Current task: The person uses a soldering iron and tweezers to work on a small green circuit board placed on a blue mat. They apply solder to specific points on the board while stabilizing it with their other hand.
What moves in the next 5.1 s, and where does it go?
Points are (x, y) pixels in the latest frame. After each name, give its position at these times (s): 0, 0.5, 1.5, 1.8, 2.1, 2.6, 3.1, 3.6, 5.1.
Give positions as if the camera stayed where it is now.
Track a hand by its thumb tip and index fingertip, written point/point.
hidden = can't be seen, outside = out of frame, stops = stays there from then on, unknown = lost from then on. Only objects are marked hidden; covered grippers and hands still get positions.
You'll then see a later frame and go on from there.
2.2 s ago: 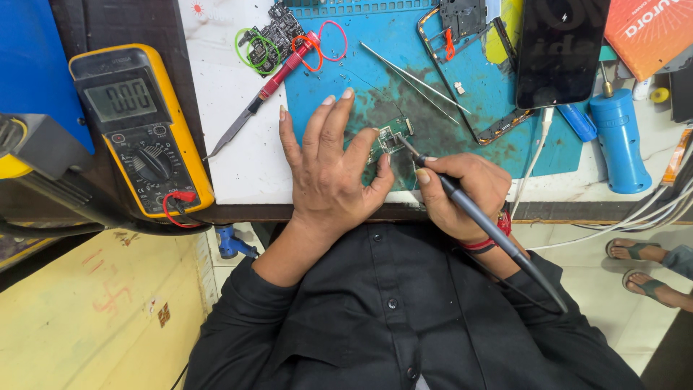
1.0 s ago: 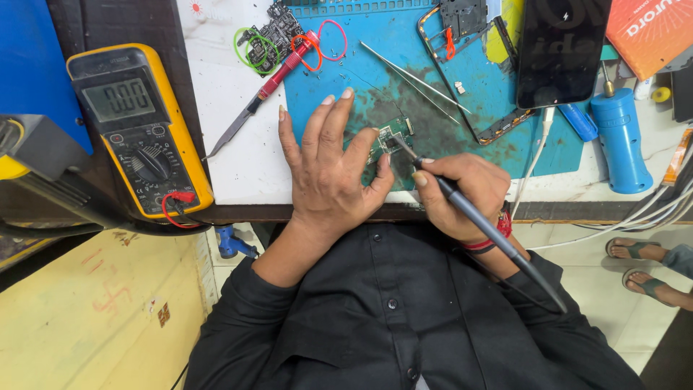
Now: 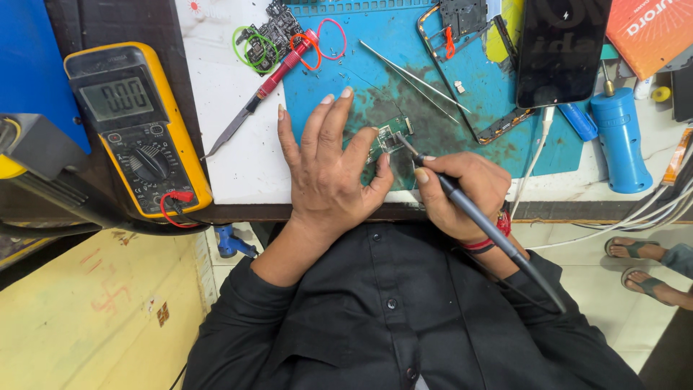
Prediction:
grey soldering iron: (462, 200) (460, 205) (465, 202) (463, 201) (464, 202) (465, 202) (463, 201) (463, 201) (495, 220)
small green circuit board: (388, 138) (387, 138) (387, 138) (387, 138) (387, 138) (386, 136) (384, 134) (384, 131) (391, 152)
left hand: (384, 154)/(369, 132) (384, 154)/(369, 134) (384, 155)/(370, 132) (383, 154)/(369, 132) (383, 154)/(369, 132) (382, 153)/(369, 131) (382, 151)/(367, 128) (381, 147)/(363, 123) (388, 172)/(382, 132)
right hand: (418, 168)/(430, 162) (417, 168)/(429, 162) (421, 165)/(434, 162) (421, 164)/(436, 162) (423, 165)/(435, 163) (423, 163)/(437, 165) (422, 160)/(436, 163) (421, 158)/(435, 163) (451, 178)/(460, 169)

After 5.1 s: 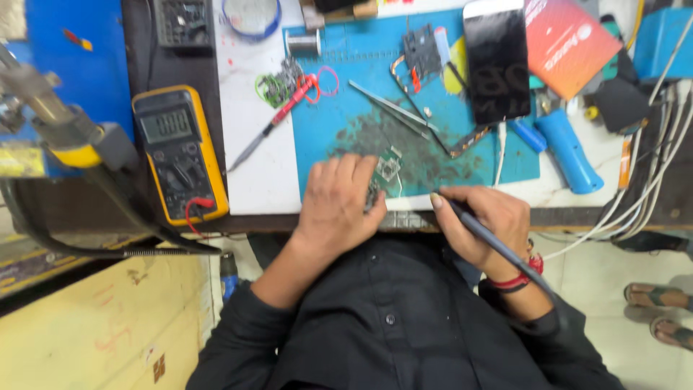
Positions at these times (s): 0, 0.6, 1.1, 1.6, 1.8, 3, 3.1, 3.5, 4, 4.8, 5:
grey soldering iron: (480, 231) (462, 205) (459, 212) stops
left hand: (382, 195)/(373, 160) (392, 221)/(374, 136) (394, 219)/(374, 141) stops
right hand: (437, 196)/(443, 187) (416, 178)/(426, 171) (418, 187)/(427, 185) (418, 188)/(428, 187) (416, 186)/(426, 185) (418, 187)/(426, 186) (417, 186)/(426, 186) (417, 186)/(427, 186) stops

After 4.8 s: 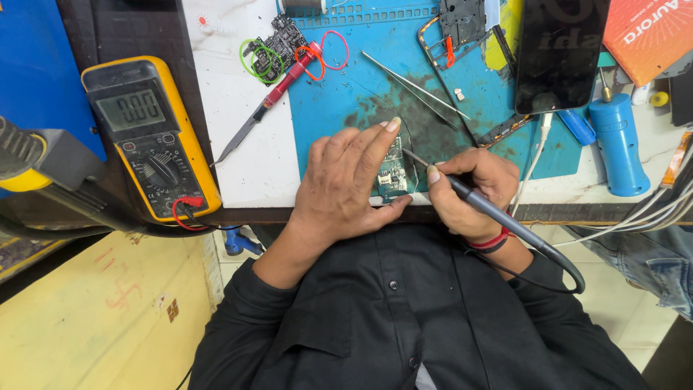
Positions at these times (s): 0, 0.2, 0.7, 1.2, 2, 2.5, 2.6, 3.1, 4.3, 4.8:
grey soldering iron: (480, 203) (480, 203) (480, 204) (482, 206) (481, 206) (481, 204) (481, 202) (482, 204) (481, 190) (488, 183)
small green circuit board: (392, 168) (392, 168) (391, 168) (391, 167) (391, 167) (390, 165) (391, 163) (391, 165) (382, 147) (394, 141)
left hand: (405, 198)/(392, 121) (404, 198)/(391, 122) (405, 198)/(392, 121) (405, 198)/(390, 121) (406, 199)/(391, 121) (404, 197)/(391, 118) (404, 196)/(390, 117) (405, 196)/(391, 118) (394, 172)/(369, 102) (381, 160)/(380, 112)
right hand: (433, 169)/(444, 170) (433, 169)/(444, 171) (433, 170)/(445, 173) (433, 173)/(447, 175) (432, 172)/(445, 174) (432, 169)/(444, 172) (432, 168)/(444, 171) (432, 170)/(443, 173) (437, 149)/(449, 143) (439, 148)/(448, 137)

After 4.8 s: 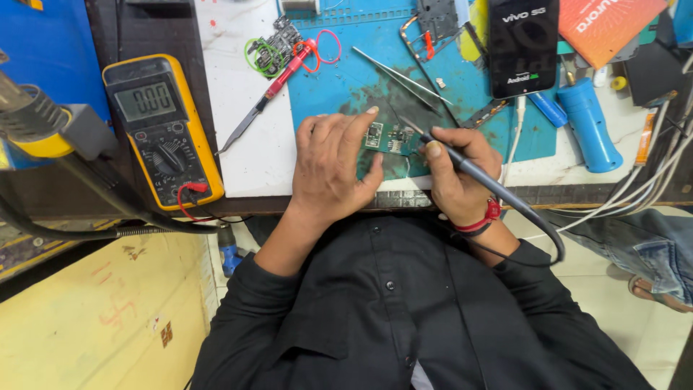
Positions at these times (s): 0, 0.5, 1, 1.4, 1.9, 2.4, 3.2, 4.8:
grey soldering iron: (476, 173) (461, 186) (461, 186) (461, 187) (461, 188) (462, 188) (486, 172) (484, 178)
left hand: (374, 157)/(371, 108) (376, 156)/(373, 106) (375, 157)/(373, 106) (375, 158)/(373, 106) (374, 157)/(372, 106) (374, 155)/(371, 105) (363, 87)/(378, 56) unknown
right hand: (428, 144)/(436, 134) (412, 153)/(421, 153) (412, 154)/(420, 152) (412, 154)/(420, 152) (411, 157)/(421, 157) (410, 158)/(420, 159) (464, 145)/(472, 133) (454, 150)/(465, 139)

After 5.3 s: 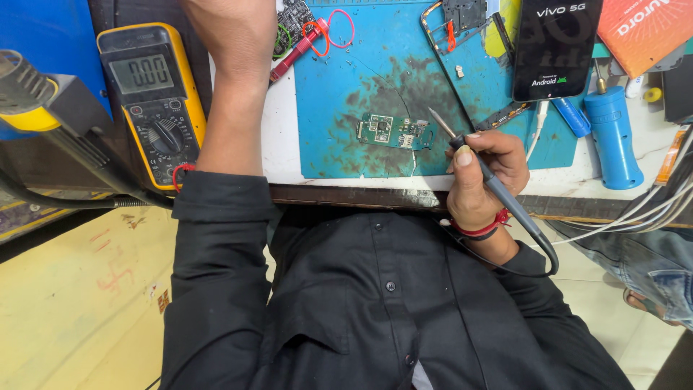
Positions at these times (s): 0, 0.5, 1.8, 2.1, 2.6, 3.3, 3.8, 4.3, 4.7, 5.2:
grey soldering iron: (493, 181) (490, 183) (460, 192) (460, 192) (459, 191) (460, 190) (459, 190) (462, 194) stops
right hand: (465, 151)/(476, 140) (461, 149)/(475, 138) (421, 153)/(429, 155) (420, 153)/(430, 156) (419, 152)/(427, 153) (420, 152)/(428, 151) (419, 155)/(430, 159) (420, 157)/(431, 160) stops

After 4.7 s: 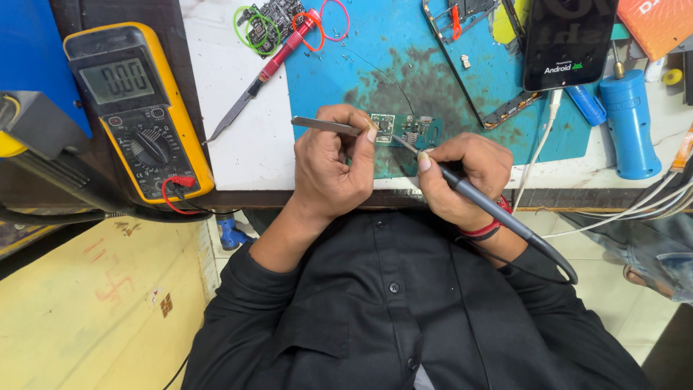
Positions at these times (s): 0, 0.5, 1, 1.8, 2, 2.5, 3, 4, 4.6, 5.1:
grey soldering iron: (469, 191) (470, 193) (439, 197) (456, 203) stops
small green circuit board: (398, 130) (397, 131) (396, 120) stops
right hand: (423, 153)/(436, 156) (424, 155)/(437, 159) (409, 161)/(420, 135) (418, 164)/(432, 162) (417, 163)/(431, 162) stops

